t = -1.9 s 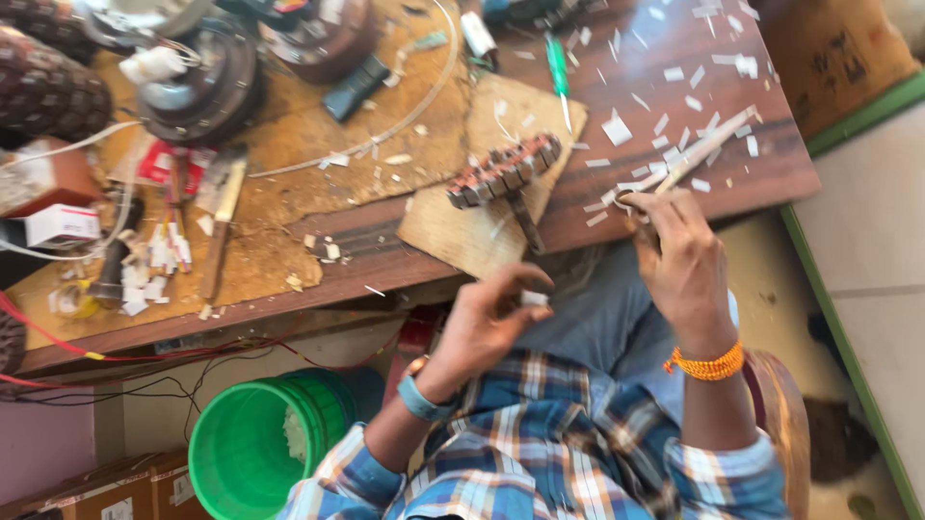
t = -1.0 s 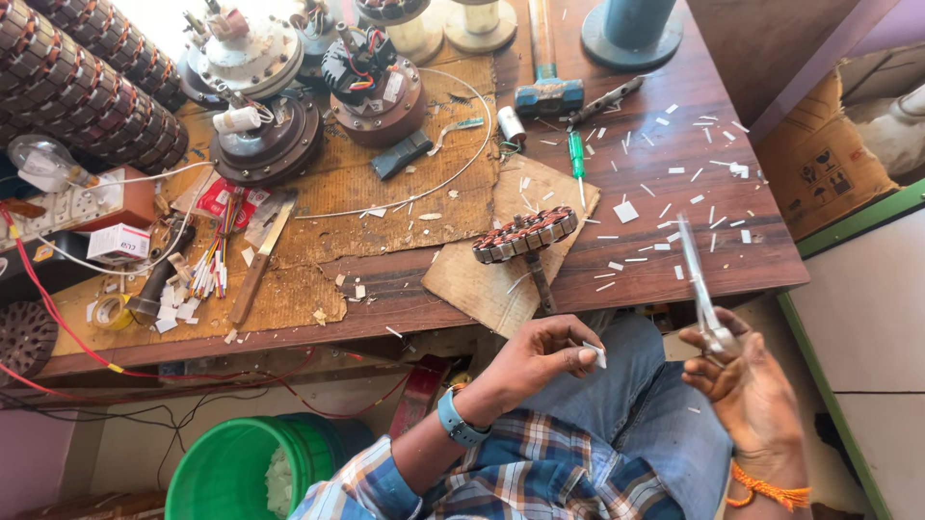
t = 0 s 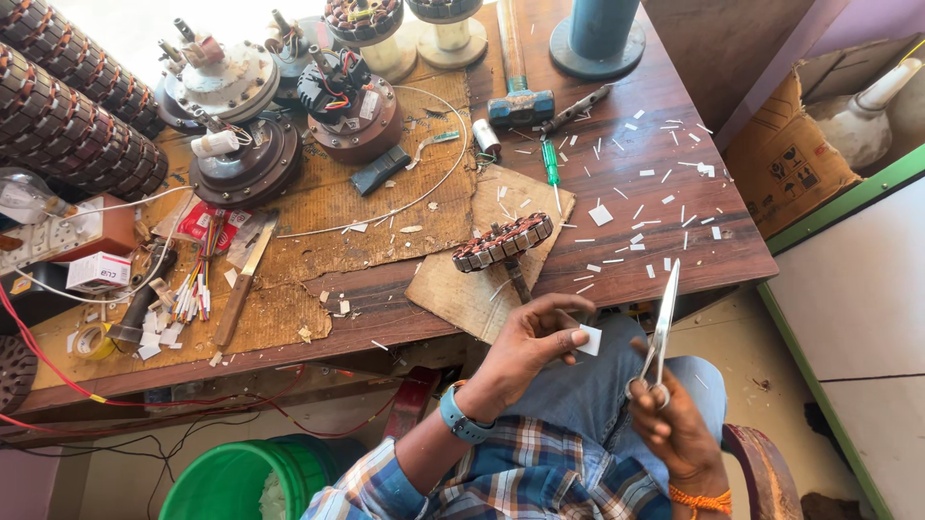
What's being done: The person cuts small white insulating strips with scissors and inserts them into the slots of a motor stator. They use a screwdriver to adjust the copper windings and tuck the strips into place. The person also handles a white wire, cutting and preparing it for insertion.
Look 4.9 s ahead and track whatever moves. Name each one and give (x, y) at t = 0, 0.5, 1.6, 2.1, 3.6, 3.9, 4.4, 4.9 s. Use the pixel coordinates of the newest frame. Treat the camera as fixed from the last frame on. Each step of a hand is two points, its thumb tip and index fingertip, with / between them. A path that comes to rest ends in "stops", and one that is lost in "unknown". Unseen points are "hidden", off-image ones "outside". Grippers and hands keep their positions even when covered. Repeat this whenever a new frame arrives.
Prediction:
steel scissors: (659, 341) (609, 408) (595, 403) (595, 397) (726, 363) (657, 340) (582, 401) (581, 396)
small white insulating paper piece: (588, 339) (594, 336) (586, 341) (582, 338) (596, 351) (588, 349) (570, 336) (568, 336)
left hand: (582, 335)/(589, 317) (587, 325)/(591, 324) (583, 327)/(584, 328) (581, 322)/(582, 327) (583, 366)/(598, 354) (581, 346)/(587, 338) (566, 327)/(569, 328) (565, 326)/(565, 329)
right hand: (664, 394)/(635, 352) (602, 481)/(573, 424) (583, 485)/(565, 427) (585, 477)/(571, 430) (602, 368)/(622, 353) (602, 402)/(595, 362) (573, 483)/(554, 427) (575, 481)/(558, 425)

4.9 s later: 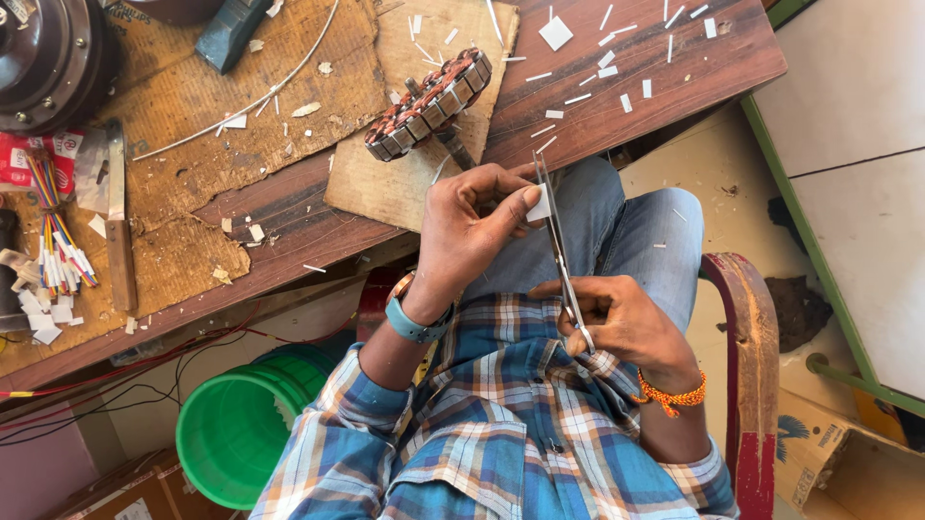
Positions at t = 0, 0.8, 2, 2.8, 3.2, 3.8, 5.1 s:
steel scissors: (561, 263) (596, 235) (558, 262) (622, 197) (635, 216) (579, 263) (685, 89)
small white insulating paper piece: (538, 204) (533, 180) (531, 183) (588, 119) (574, 142) (562, 193) (500, 210)
left hand: (533, 193)/(534, 196) (523, 176)/(517, 147) (522, 174)/(530, 170) (575, 112)/(576, 102) (575, 156)/(568, 105) (553, 185)/(558, 178) (486, 214)/(493, 201)
right hand: (564, 351)/(539, 295) (581, 327)/(555, 277) (553, 346)/(547, 312) (597, 272)/(583, 253) (611, 310)/(579, 262) (579, 355)/(543, 289) (682, 173)/(703, 117)

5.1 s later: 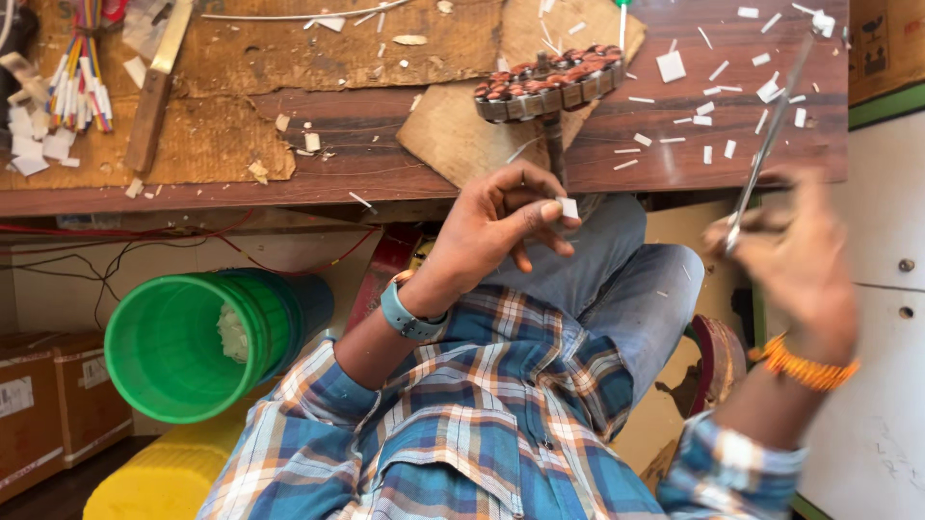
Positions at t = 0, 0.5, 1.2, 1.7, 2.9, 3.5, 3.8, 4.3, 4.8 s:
steel scissors: (757, 162) (722, 76) stops
small white insulating paper piece: (567, 208) (581, 215) (612, 218) (613, 208) (640, 220) (634, 202) (630, 199) (558, 208) (556, 234)
left hand: (553, 206)/(561, 197) (569, 215)/(567, 207) (604, 217)/(608, 212) (597, 214)/(602, 205) (628, 221)/(637, 211) (612, 205)/(624, 196) (616, 207)/(624, 192) (560, 223)/(562, 194) (551, 239)/(547, 223)
right hand: (720, 235)/(754, 192) (660, 194)/(655, 163) (618, 223)/(631, 215) (617, 211)/(614, 201) (634, 221)/(657, 217) (643, 202)/(651, 188) (644, 184)/(650, 183) (564, 209)/(564, 206) (567, 234)/(563, 230)

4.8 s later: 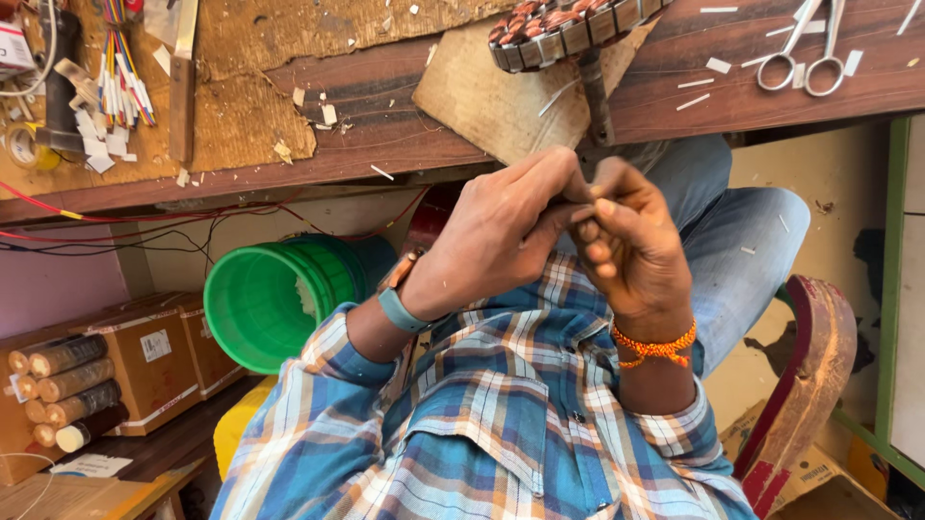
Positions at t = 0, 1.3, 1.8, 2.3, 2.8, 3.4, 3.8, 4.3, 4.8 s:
copper-wound motor stator with shaft: (575, 26) (578, 8) (575, 3) (556, 13) (580, 26) (588, 16) (545, 37) (550, 99) (561, 95)
small white insulating paper piece: (590, 202) (640, 3) (629, 10) (610, 10) (618, 43) (622, 23) (590, 52) (576, 123) hidden
left hand: (581, 210)/(573, 192) (598, 54)/outside (611, 37)/outside (581, 66)/outside (596, 58)/outside (613, 48)/outside (567, 81)/outside (577, 145)/(549, 60) (597, 122)/(557, 71)
right hand: (605, 200)/(602, 194) (652, 3)/outside (642, 2)/outside (631, 4)/outside (639, 45)/(646, 34) (656, 46)/(633, 25) (588, 53)/outside (571, 129)/(581, 45) (593, 100)/(601, 46)

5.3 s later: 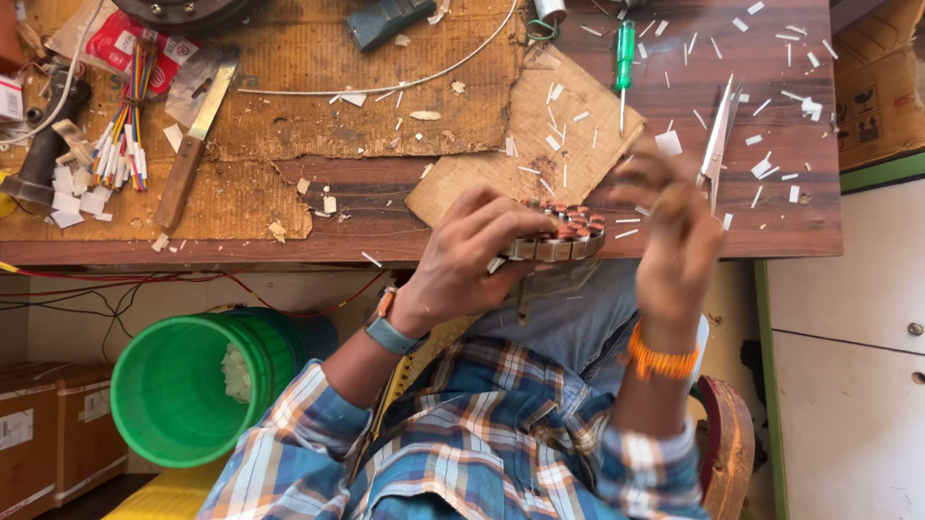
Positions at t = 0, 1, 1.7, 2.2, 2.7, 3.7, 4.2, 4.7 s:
copper-wound motor stator with shaft: (549, 234) (569, 186) (563, 184) (574, 182) (544, 184) stops
green-handled screwdriver: (624, 69) (767, 212) (682, 209) (711, 180) hidden hidden hidden hidden
left hand: (540, 266)/(552, 221) (584, 219)/(594, 182) (576, 229)/(605, 177) (575, 233)/(597, 175) (317, 273)/(318, 255) (241, 208)/(184, 182) (238, 232)/(177, 209) (226, 256)/(203, 242)
right hand: (674, 190)/(636, 178) (768, 216)/(801, 190) (664, 207)/(751, 152) (711, 193)/(745, 161) unknown

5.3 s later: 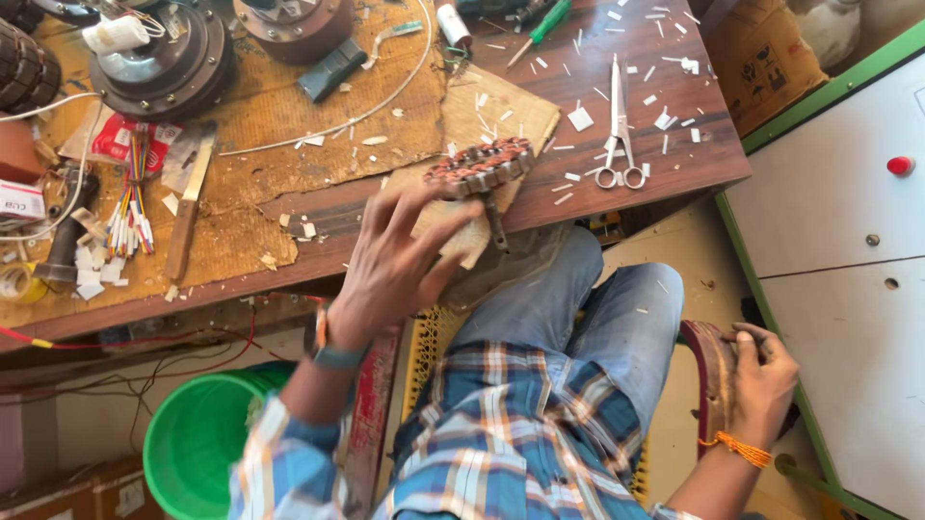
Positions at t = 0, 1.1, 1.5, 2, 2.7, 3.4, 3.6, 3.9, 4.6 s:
copper-wound motor stator with shaft: (480, 168) (501, 160) (483, 136) stops
white insulating paper square: (580, 118) (580, 118) (581, 113) (583, 106) (600, 216) (376, 156) (348, 155) (348, 157) (370, 142)
left hand: (460, 256)/(473, 209) (474, 124)/(445, 86) (354, 167)/(337, 136) (442, 224)/(452, 203) (598, 220)/(600, 198) (385, 144)/(381, 138) (353, 148)/(346, 144) (345, 149)/(337, 144) (369, 138)/(359, 133)
right hand: (743, 336)/(739, 328) (490, 150)/(480, 117) (503, 76)/(499, 51) (595, 107)/(586, 76) (606, 199)/(616, 194) (749, 238)/(738, 252) (755, 160)/(752, 169) (669, 101)/(683, 93) (704, 106)/(711, 105)

